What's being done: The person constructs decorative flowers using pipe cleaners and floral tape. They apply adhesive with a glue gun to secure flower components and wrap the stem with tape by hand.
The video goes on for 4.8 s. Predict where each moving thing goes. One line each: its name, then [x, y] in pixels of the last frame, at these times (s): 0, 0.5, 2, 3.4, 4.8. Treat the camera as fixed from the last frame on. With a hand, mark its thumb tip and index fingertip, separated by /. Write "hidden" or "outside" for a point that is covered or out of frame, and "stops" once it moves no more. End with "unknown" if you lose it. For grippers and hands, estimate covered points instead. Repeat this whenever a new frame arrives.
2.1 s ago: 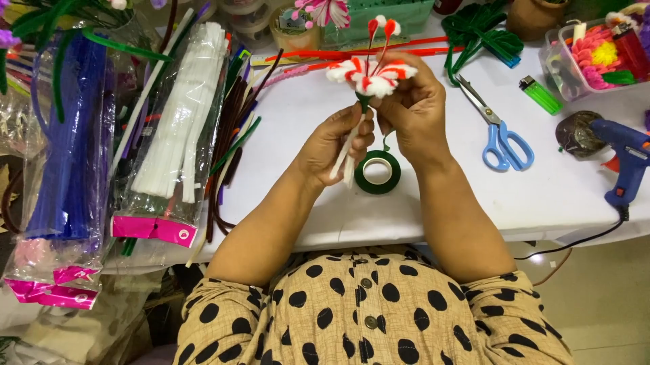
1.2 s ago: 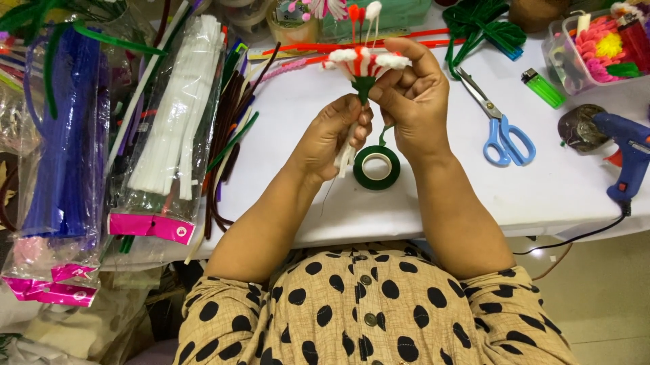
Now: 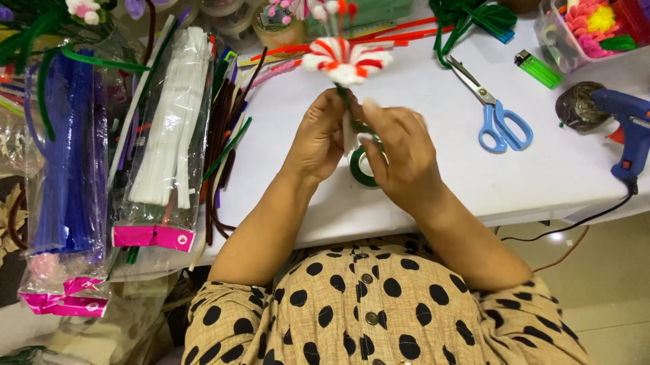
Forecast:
red and white pipe cleaner flower: [343, 89] [339, 91] [345, 121] [344, 77] [338, 75]
blue hot glue gun: [631, 120] [642, 118] [418, 168] outside hidden
left hand: [342, 97]/[345, 100] [335, 104]/[348, 106] [343, 139]/[351, 144] [344, 94]/[336, 95] [336, 86]/[334, 90]
right hand: [360, 132]/[364, 101] [623, 147]/outside [409, 178]/[420, 163] [636, 125]/[644, 122] [346, 86]/[357, 90]

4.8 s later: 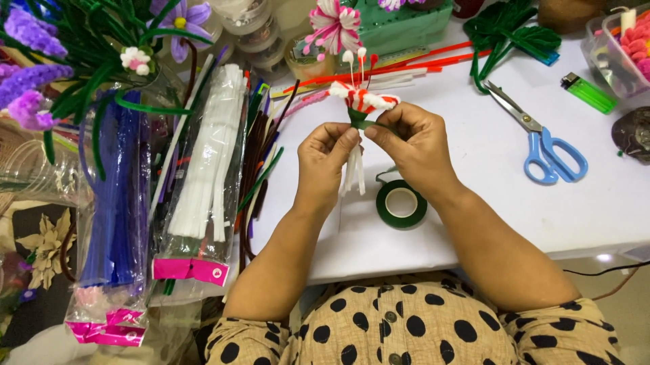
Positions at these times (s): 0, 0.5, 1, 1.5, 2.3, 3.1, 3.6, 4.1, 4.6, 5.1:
red and white pipe cleaner flower: [357, 117] [362, 118] [364, 119] [364, 116] [365, 119] [365, 122] [364, 123] [367, 124] [366, 126] [370, 131]
left hand: [356, 128]/[354, 130] [360, 132]/[361, 138] [364, 134]/[363, 138] [364, 134]/[364, 131] [360, 135]/[365, 132] [372, 144]/[366, 140] [363, 135]/[368, 139] [364, 137]/[374, 143] [361, 137]/[373, 149] [366, 145]/[377, 155]
right hand: [366, 128]/[376, 131] [363, 125]/[374, 131] [362, 123]/[374, 128] [366, 119]/[379, 122] [371, 125]/[383, 129] [368, 121]/[387, 131] [371, 126]/[380, 123] [365, 124]/[374, 123] [371, 127]/[380, 128] [371, 126]/[392, 93]

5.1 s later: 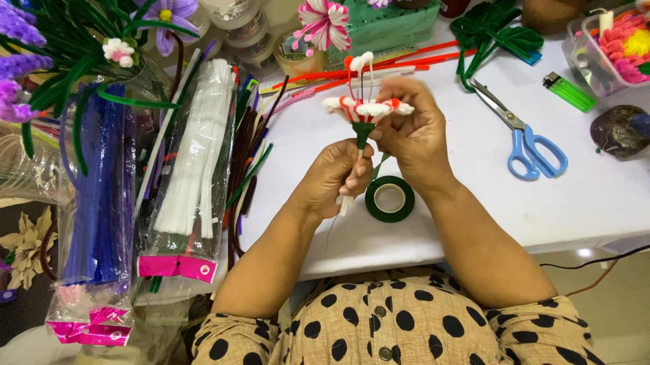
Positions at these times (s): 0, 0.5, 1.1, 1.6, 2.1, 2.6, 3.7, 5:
red and white pipe cleaner flower: [363, 129] [356, 116] [355, 116] [356, 119] [360, 115] [356, 114] [358, 113] [354, 116]
left hand: [358, 143]/[370, 153] [355, 133]/[354, 132] [349, 130]/[352, 135] [348, 129]/[356, 137] [358, 132]/[356, 129] [349, 128]/[352, 129] [357, 130]/[357, 126] [351, 129]/[355, 135]
right hand: [364, 124]/[385, 90] [360, 117]/[396, 86] [358, 123]/[395, 77] [354, 124]/[378, 85] [358, 118]/[377, 104] [358, 114]/[383, 85] [364, 111]/[387, 90] [359, 123]/[377, 88]

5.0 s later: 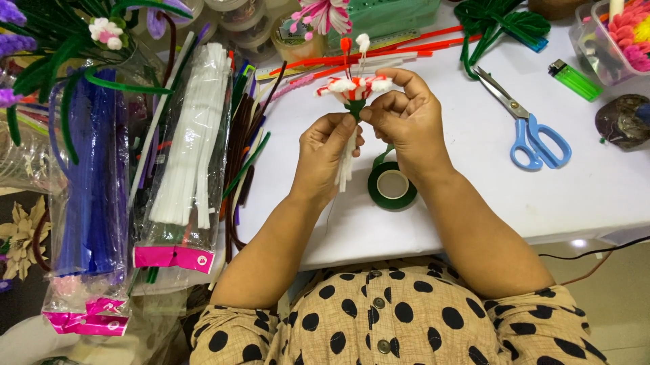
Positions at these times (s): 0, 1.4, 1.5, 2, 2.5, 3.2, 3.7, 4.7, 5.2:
red and white pipe cleaner flower: [354, 105] [344, 100] [346, 99] [343, 100] [341, 101] [352, 101] stops
left hand: [352, 119]/[356, 125] [341, 111]/[346, 117] [342, 112]/[349, 117] [342, 113]/[347, 111] [339, 115]/[341, 115] [342, 115]/[348, 116] [344, 118]/[347, 110] [349, 120]/[353, 122] [347, 119]/[349, 120]
right hand: [360, 113]/[379, 76] [351, 111]/[369, 70] [350, 110]/[370, 70] [350, 111]/[373, 68] [348, 116]/[359, 77] [350, 117]/[369, 74] [349, 117]/[370, 72] [353, 115]/[373, 89] [358, 111]/[382, 64]

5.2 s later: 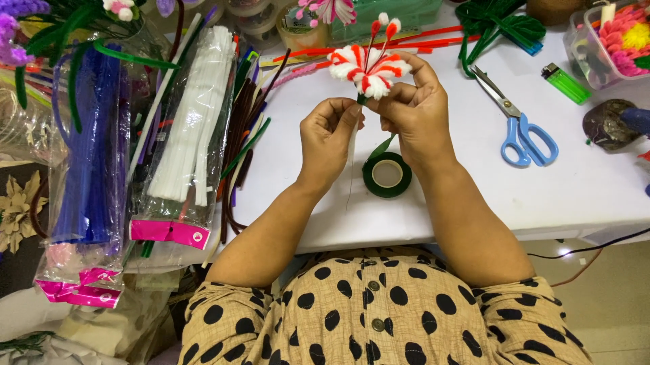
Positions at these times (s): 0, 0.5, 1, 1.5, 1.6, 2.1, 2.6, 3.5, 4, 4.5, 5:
red and white pipe cleaner flower: [364, 91] [367, 88] [370, 83] [376, 80] [375, 83] [373, 84] [372, 77] [392, 30] [381, 59] [386, 61] [377, 66]
left hand: [358, 107]/[359, 110] [362, 110]/[364, 119] [367, 114]/[367, 111] [371, 113]/[369, 113] [367, 111]/[370, 114] [363, 104]/[371, 112] [362, 107]/[374, 118] [374, 78]/[370, 82] [374, 104]/[370, 102] [372, 106]/[375, 108] [376, 112]/[378, 117]
right hand: [369, 101]/[395, 56] [370, 101]/[389, 61] [367, 97]/[400, 48] [370, 97]/[395, 54] [366, 98]/[389, 57] [369, 98]/[386, 73] [368, 103]/[387, 71] [369, 56]/[378, 64] [370, 85]/[375, 86] [367, 91]/[373, 95] [365, 98]/[372, 101]

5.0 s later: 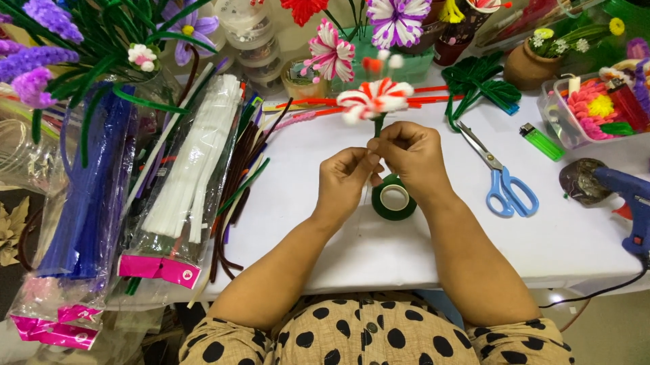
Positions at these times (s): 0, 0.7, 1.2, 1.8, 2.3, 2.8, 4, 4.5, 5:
red and white pipe cleaner flower: [379, 116] [399, 115] [388, 106] [395, 99] [396, 96] [401, 103] [406, 98] [379, 84] [400, 87]
left hand: [377, 154]/[379, 159] [373, 154]/[377, 171] [372, 154]/[383, 165] [374, 155]/[376, 160] [373, 153]/[377, 156] [369, 152]/[373, 157] [368, 155]/[378, 164] [369, 152]/[376, 161] [363, 149]/[372, 159]

